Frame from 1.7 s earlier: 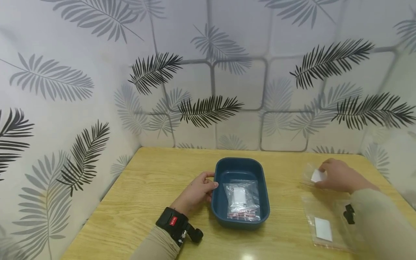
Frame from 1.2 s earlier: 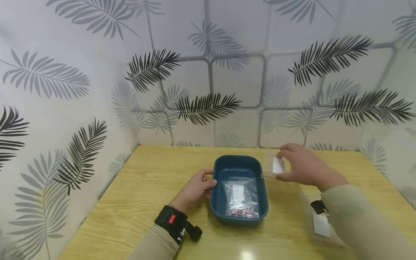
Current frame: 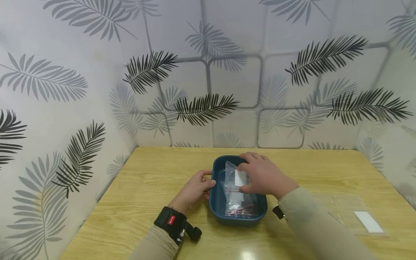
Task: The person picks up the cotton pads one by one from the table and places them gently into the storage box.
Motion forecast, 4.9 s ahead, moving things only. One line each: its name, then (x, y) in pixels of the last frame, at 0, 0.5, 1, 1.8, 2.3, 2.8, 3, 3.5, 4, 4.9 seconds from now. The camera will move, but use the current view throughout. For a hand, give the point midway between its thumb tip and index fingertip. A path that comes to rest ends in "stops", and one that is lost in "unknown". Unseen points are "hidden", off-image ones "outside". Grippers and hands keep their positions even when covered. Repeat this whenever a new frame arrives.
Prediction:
small clear bag with white cotton pad: (237, 178) (242, 191) stops
clear zip bag with white cotton pad: (319, 222) (319, 222) (319, 222) (319, 222) (319, 222) (318, 221) (319, 221) (316, 221) (313, 218) (300, 216)
right hand: (237, 176) (241, 175) (252, 174) (285, 186) (301, 210) (305, 215) (305, 216) (303, 217) (303, 213) (291, 195)

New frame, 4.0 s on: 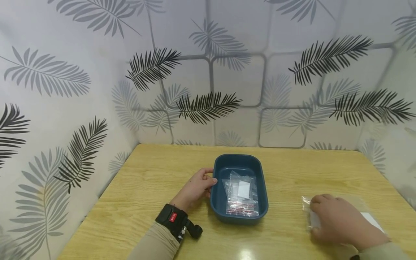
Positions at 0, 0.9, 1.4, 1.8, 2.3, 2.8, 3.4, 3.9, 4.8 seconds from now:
clear zip bag with white cotton pad: (315, 218) (302, 215) (302, 215) (299, 217) (297, 216) (296, 205) (277, 184) (250, 177) (243, 189)
right hand: (304, 213) (293, 194) (291, 210) (291, 214) (289, 212) (289, 200) (272, 181) (248, 173) (247, 174)

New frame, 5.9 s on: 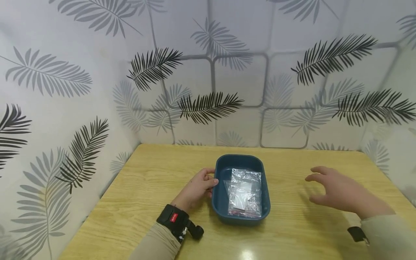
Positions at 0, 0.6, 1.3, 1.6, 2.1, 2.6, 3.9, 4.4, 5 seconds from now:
clear zip bag with white cotton pad: (372, 223) (372, 223) (368, 220) (367, 220) (370, 219) (363, 211) (355, 206) (318, 185) (265, 172)
right hand: (299, 185) (336, 197) (351, 212) (353, 212) (353, 211) (350, 206) (345, 201) (305, 182) (262, 173)

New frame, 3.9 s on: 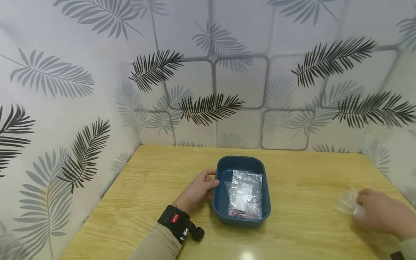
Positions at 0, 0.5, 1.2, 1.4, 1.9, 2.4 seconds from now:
clear zip bag with white cotton pad: (355, 207) (317, 186) (264, 174) (250, 174) (240, 176) (241, 187)
right hand: (346, 203) (306, 183) (262, 175) (251, 175) (241, 175) (243, 175)

